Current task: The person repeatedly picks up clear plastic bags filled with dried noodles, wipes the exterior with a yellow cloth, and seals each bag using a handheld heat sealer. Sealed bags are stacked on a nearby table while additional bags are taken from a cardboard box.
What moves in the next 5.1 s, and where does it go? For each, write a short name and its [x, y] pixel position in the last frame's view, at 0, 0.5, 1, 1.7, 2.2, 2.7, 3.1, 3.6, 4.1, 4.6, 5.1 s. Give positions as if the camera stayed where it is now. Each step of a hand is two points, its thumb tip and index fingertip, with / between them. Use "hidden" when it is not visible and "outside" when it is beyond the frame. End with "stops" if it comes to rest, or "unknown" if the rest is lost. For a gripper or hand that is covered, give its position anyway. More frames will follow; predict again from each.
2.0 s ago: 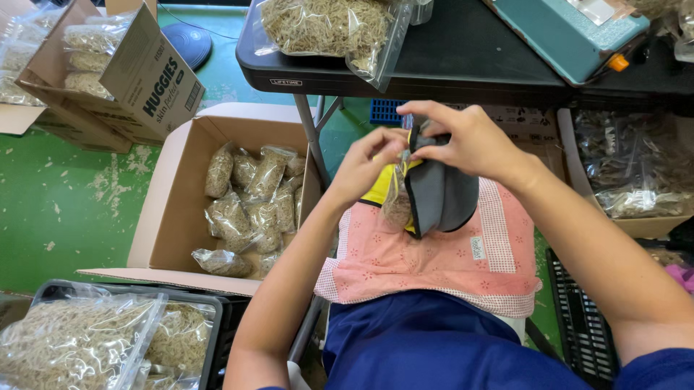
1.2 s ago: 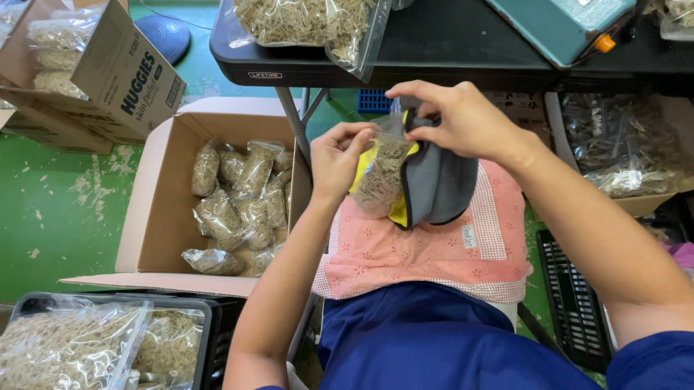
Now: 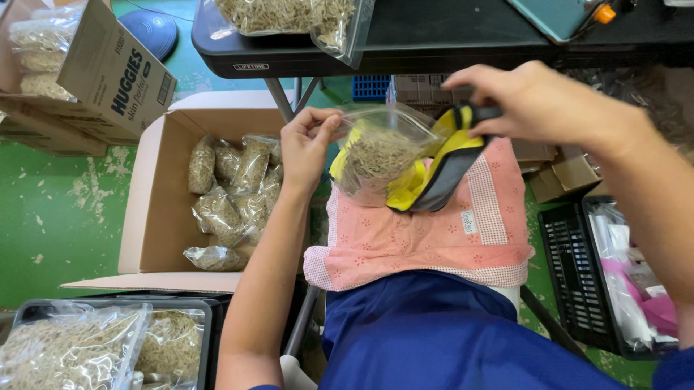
clear zip bag of dried noodles: [377, 155] [380, 155] [368, 174] [366, 190] [363, 177] [370, 181] [369, 178] [371, 200] [369, 201] [373, 196] [372, 202]
left hand: [337, 116]/[341, 117] [386, 166]/[389, 122] [379, 142]/[379, 145] [389, 210]/[381, 172] [387, 207]/[389, 174] [378, 198]/[383, 176] [379, 204]/[384, 165] [389, 214]/[381, 172] stops
right hand: [473, 134]/[452, 84] [398, 164]/[395, 130] [404, 152]/[400, 142] [370, 166]/[372, 147] [329, 200]/[331, 184] [335, 181]/[336, 168] [335, 190]/[328, 179] [411, 186]/[410, 184] [401, 182]/[410, 182] [385, 171]/[388, 170] [359, 168]/[364, 162]

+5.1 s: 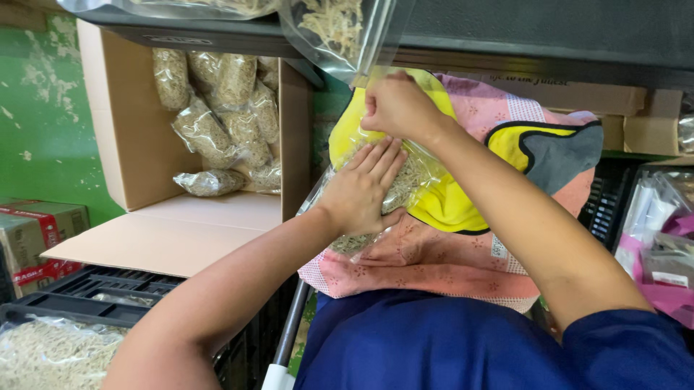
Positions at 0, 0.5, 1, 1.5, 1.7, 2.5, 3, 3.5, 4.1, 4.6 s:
clear zip bag of dried noodles: [382, 182] [369, 194] [195, 242] [159, 272] [167, 259] [155, 258] [150, 261] [161, 263] [130, 256] [212, 254]
left hand: [403, 212]/[399, 149] [366, 179]/[317, 134] [165, 252]/[171, 236] [155, 295]/[142, 265] [163, 277]/[160, 247] [175, 286]/[160, 252] [189, 305]/[85, 273] [192, 294]/[155, 259] [194, 301]/[137, 253] [252, 301]/[208, 244]
right hand: [369, 121]/[377, 112] [382, 154]/[379, 147] [188, 260]/[159, 189] [180, 283]/[185, 258] [200, 280]/[188, 247] [227, 285]/[205, 249] [216, 287]/[204, 253] [205, 278]/[196, 251] [207, 294]/[180, 257] [254, 286]/[224, 232]

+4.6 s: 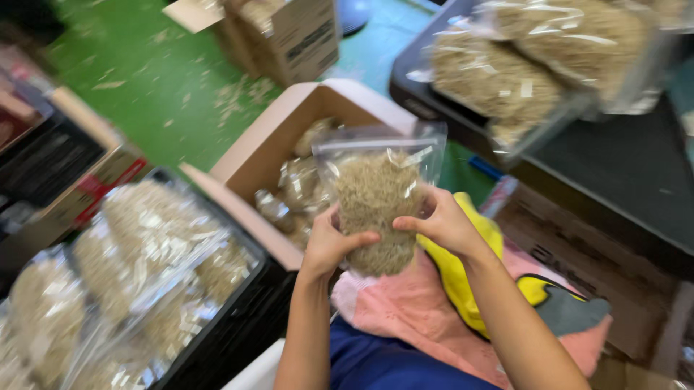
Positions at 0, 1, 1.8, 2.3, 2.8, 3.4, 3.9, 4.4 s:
clear zip bag of dried noodles: [377, 200] [650, 181] [658, 172] [657, 172] [658, 172] [630, 177] [625, 175] [631, 169]
left hand: [377, 239]/[367, 200] [591, 158]/[587, 145] [598, 157]/[593, 148] [599, 156]/[597, 147] [599, 158]/[597, 145] [576, 165]/[569, 148] [571, 163]/[568, 146] [576, 156]/[575, 142]
right hand: [394, 225]/[389, 195] outside outside outside outside outside outside outside

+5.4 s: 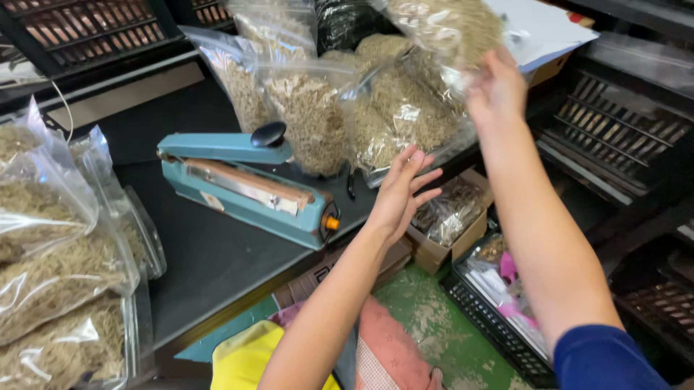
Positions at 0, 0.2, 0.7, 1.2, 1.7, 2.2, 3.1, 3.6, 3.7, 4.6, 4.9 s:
clear zip bag of dried noodles: [447, 27] [390, 37] hidden hidden hidden hidden hidden hidden hidden hidden hidden
yellow and grey cloth: [255, 358] [255, 358] [255, 358] [255, 358] [255, 358] [255, 358] [255, 358] [255, 358] outside outside outside
clear zip bag of dried noodles: [38, 206] [38, 206] [38, 206] [44, 235] [170, 281] outside outside [245, 345] [245, 351] [260, 385] outside
left hand: [417, 154]/[415, 145] [408, 159]/[404, 150] [368, 210]/[362, 184] [144, 358]/[109, 352] outside outside [215, 370]/[212, 377] [191, 357]/[185, 363] [189, 359]/[183, 369] [197, 345]/[193, 354] outside/[211, 378]
right hand: [492, 49]/[494, 31] [446, 57]/[446, 49] [360, 204]/[350, 202] [101, 215]/[114, 214] [217, 237]/[221, 235] [256, 378]/[253, 363] outside [301, 290]/[316, 281] [334, 309]/[336, 288] outside outside/[191, 385]

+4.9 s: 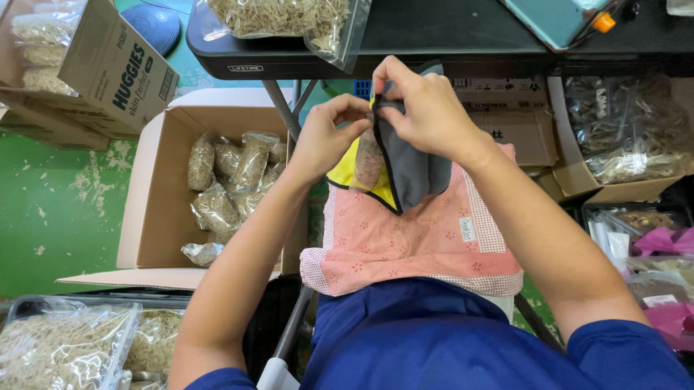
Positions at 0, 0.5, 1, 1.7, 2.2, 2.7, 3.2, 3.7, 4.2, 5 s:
yellow and grey cloth: [401, 163] [407, 163] [412, 181] [408, 179] [411, 174] [417, 178] [429, 183] [465, 192] [443, 190] [443, 190]
clear zip bag of dried noodles: [369, 157] [369, 153] [361, 147] [373, 182] [371, 179] [373, 158] [375, 160] [387, 151] [372, 173] [356, 193]
left hand: [368, 125]/[368, 111] [362, 116]/[364, 109] [338, 89]/[335, 93] [388, 106]/[393, 109] [376, 139]/[376, 127] [362, 131]/[357, 111] [342, 135]/[322, 118] [347, 134]/[330, 111] [373, 156]/[375, 144] [379, 227]/[386, 180]
right hand: [379, 114]/[382, 89] [393, 123]/[382, 84] [405, 157]/[398, 127] [395, 139]/[394, 121] [383, 129]/[385, 95] [405, 138]/[393, 106] [440, 156]/[416, 127] [476, 165]/[467, 102] [417, 147]/[411, 147] [396, 175]/[394, 165]

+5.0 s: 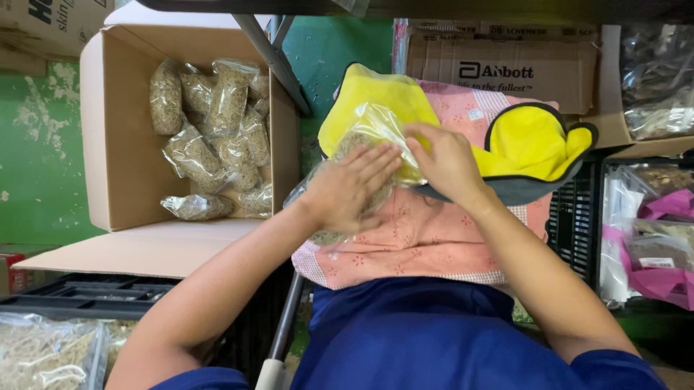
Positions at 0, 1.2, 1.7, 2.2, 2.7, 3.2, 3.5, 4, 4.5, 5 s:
clear zip bag of dried noodles: [352, 173] [367, 171] [357, 173] [358, 172] [360, 174] [358, 174] [356, 180] [468, 122] outside outside
left hand: [381, 219]/[393, 158] [389, 212]/[403, 159] [389, 204]/[396, 146] [386, 209]/[397, 148] [387, 210]/[397, 148] [387, 212]/[397, 147] [388, 205]/[390, 149] [316, 139]/[364, 113] outside outside
right hand: [405, 148]/[403, 133] [337, 176]/[329, 159] [419, 163]/[419, 160] [411, 153]/[415, 153] [397, 140]/[398, 143] [361, 118]/[367, 114] [362, 121]/[370, 115] [585, 58]/[579, 62] unknown

